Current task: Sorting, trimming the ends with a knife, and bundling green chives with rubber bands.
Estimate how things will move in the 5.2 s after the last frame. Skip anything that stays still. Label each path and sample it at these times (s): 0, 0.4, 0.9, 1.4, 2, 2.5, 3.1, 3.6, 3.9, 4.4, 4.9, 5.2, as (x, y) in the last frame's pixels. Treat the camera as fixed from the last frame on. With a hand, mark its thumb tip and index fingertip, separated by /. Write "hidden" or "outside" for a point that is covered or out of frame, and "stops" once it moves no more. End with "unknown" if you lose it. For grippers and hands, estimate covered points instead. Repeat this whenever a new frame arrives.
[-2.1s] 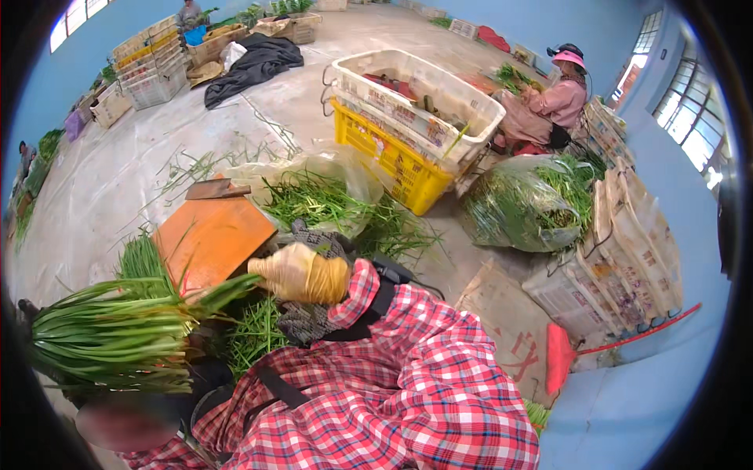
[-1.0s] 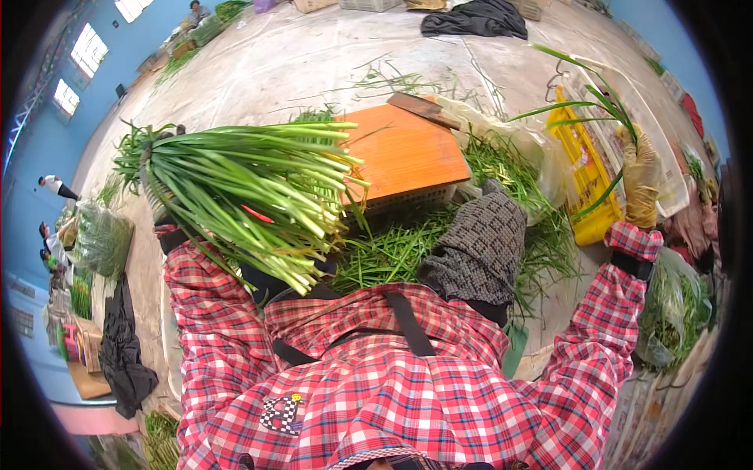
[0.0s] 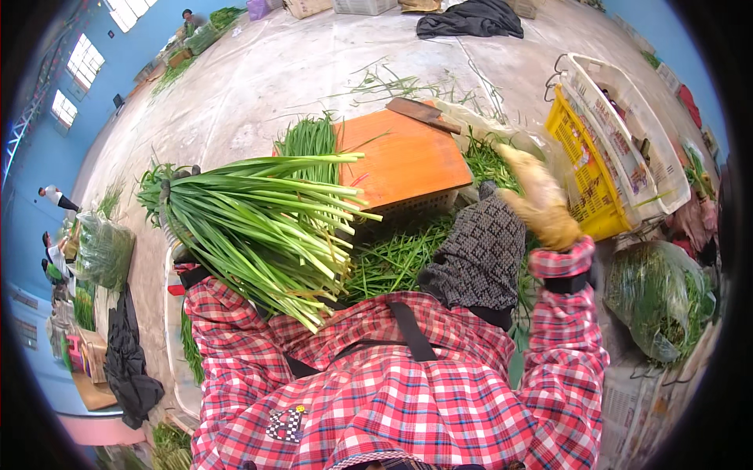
large bunch of green chives: (259, 223) (264, 241) (258, 234) (253, 238) (255, 250) (242, 229) (244, 229) (255, 239) (243, 231) (250, 228) stops
left hand: (163, 186)/(174, 177) (167, 188)/(180, 181) (171, 198)/(183, 191) (160, 209)/(173, 200) (166, 207)/(179, 201) (153, 211)/(165, 201) (145, 221)/(156, 211) (159, 213)/(175, 204) (151, 220)/(165, 208) (157, 214)/(171, 204) stops
right hand: (504, 196)/(503, 152) (371, 205)/(364, 203) (425, 192)/(420, 163) (368, 191)/(361, 178) (399, 169)/(389, 170) (339, 228)/(341, 228) (376, 219)/(367, 220) (347, 209)/(334, 213) (392, 207)/(376, 209) (324, 219)/(310, 215) (382, 232)/(367, 230) (328, 228)/(313, 222)

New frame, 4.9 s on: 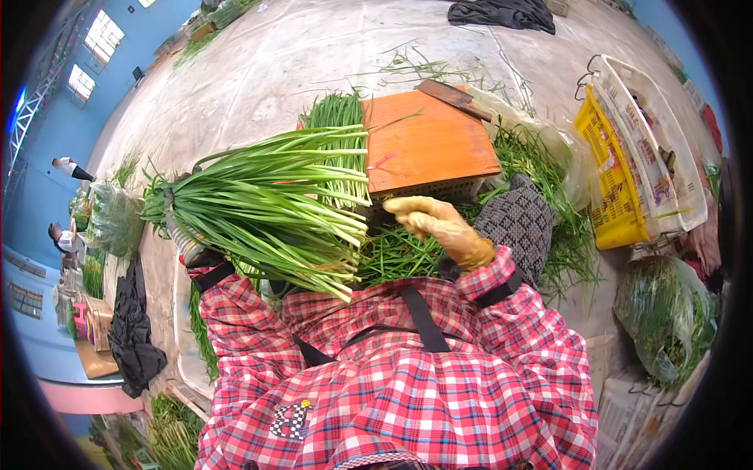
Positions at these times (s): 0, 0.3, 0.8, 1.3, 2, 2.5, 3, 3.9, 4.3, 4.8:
left hand: (168, 189)/(184, 176) (173, 186)/(189, 175) (168, 195)/(183, 182) (164, 201)/(177, 187) (164, 197)/(179, 183) (166, 199)/(181, 184) (169, 196)/(184, 182) (181, 192)/(196, 177) (175, 197)/(189, 182) (183, 201)/(196, 189)
right hand: (410, 218)/(393, 215) (352, 210)/(336, 202) (386, 239)/(375, 189) (423, 236)/(412, 246) (359, 239)/(356, 222) (353, 236)/(355, 220) (430, 232)/(434, 230) (377, 235)/(378, 251) (425, 235)/(417, 199) (391, 237)/(395, 246)

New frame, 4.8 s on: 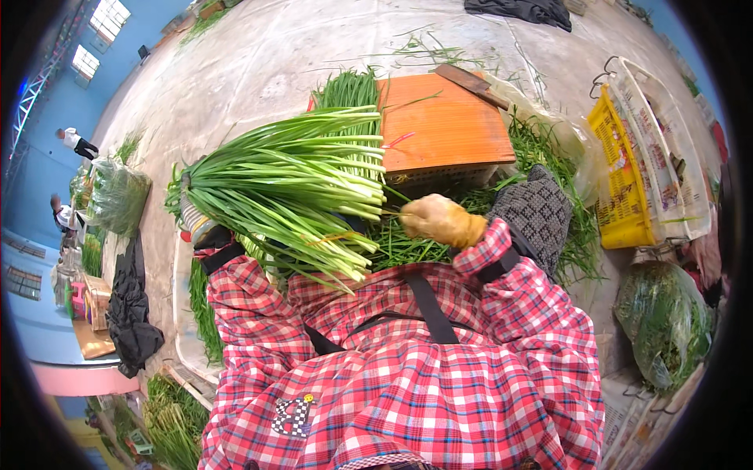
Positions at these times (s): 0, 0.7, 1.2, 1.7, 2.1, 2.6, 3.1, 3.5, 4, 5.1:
large bunch of green chives: (282, 188) (275, 182) (276, 167) (272, 167) (274, 169) (278, 153) (278, 147) (272, 147) (273, 154) (269, 147)
left hand: (184, 174)/(198, 161) (178, 181)/(193, 163) (170, 165)/(187, 146) (173, 158)/(188, 145) (178, 152)/(183, 144) (194, 170)/(180, 156) (179, 165)/(181, 156) (191, 168)/(178, 164) (191, 178)/(174, 170) (174, 174)/(176, 160)
right hand: (404, 219)/(407, 229) (398, 232)/(405, 248) (356, 231)/(358, 226) (468, 222)/(465, 214) (377, 204)/(378, 201) (376, 214)/(368, 184) (370, 190)/(368, 156) (460, 211)/(448, 182) (361, 195)/(350, 193) (390, 175)/(390, 162)

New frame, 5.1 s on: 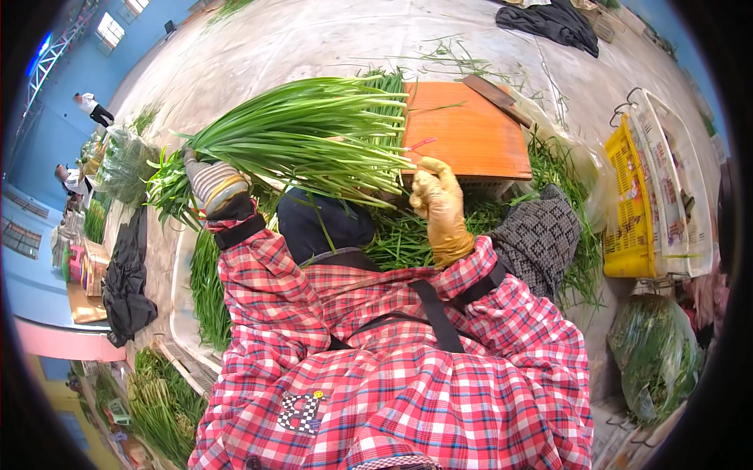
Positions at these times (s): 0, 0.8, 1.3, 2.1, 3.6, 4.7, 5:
large bunch of green chives: (294, 135) (305, 142) (296, 139) (300, 141) (287, 131) (301, 111) (300, 115)
left hand: (194, 150)/(199, 136) (187, 142)/(209, 129) (186, 143)/(205, 130) (191, 136)/(212, 127) (184, 123)/(197, 113) (178, 105)/(202, 94) (175, 109)/(196, 97)
right hand: (415, 177)/(415, 164) (404, 197)/(388, 199) (486, 213)/(480, 207) (424, 166)/(411, 165) (394, 239)/(382, 216) (335, 213)/(335, 176) (424, 239)/(428, 238)

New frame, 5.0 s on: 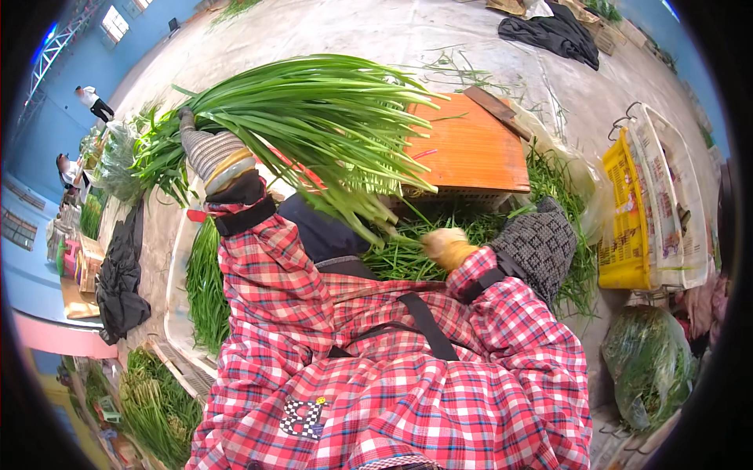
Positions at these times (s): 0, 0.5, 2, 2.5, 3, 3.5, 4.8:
large bunch of green chives: (304, 121) (302, 125) (306, 121) (421, 118) (392, 120) (384, 125) (342, 100)
left hand: (179, 110)/(200, 99) (181, 112)/(202, 100) (255, 76)/(277, 73) (413, 93)/(429, 94) (385, 83)/(397, 82) (363, 76)/(368, 76) (225, 71)/(236, 68)
right hand: (422, 248)/(426, 247) (386, 224)/(373, 195) (445, 172)/(449, 99) (408, 81)/(394, 68) (434, 92)/(441, 77) (388, 109)/(392, 106) (469, 186)/(467, 166)

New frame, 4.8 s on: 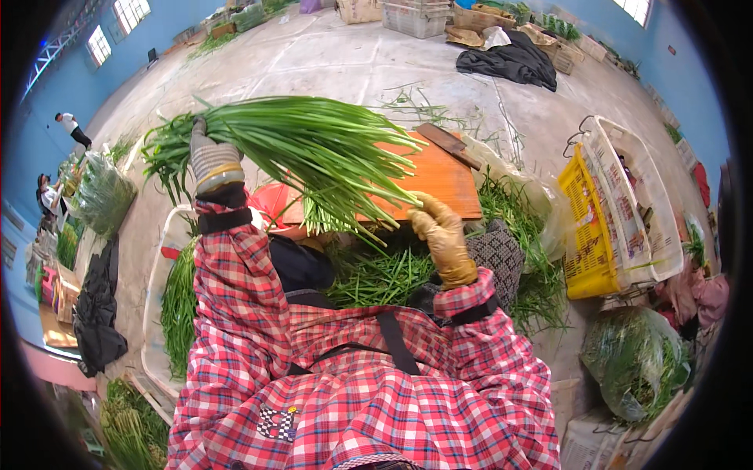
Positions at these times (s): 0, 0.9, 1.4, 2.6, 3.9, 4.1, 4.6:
large bunch of green chives: (300, 147) (293, 162) (284, 167) (378, 147) (410, 248) (422, 261) (406, 266)
left hand: (199, 118)/(209, 115) (213, 145)/(208, 144) (195, 152)/(195, 148) (403, 116)/(410, 81) (383, 293)/(394, 286) (391, 310)/(404, 292) (378, 303)/(390, 291)
right hand: (412, 218)/(409, 200) (370, 208)/(389, 179) (404, 204)/(405, 182) (359, 151)/(380, 93) (466, 305)/(455, 305) (516, 287)/(500, 293) (523, 280)/(516, 276)

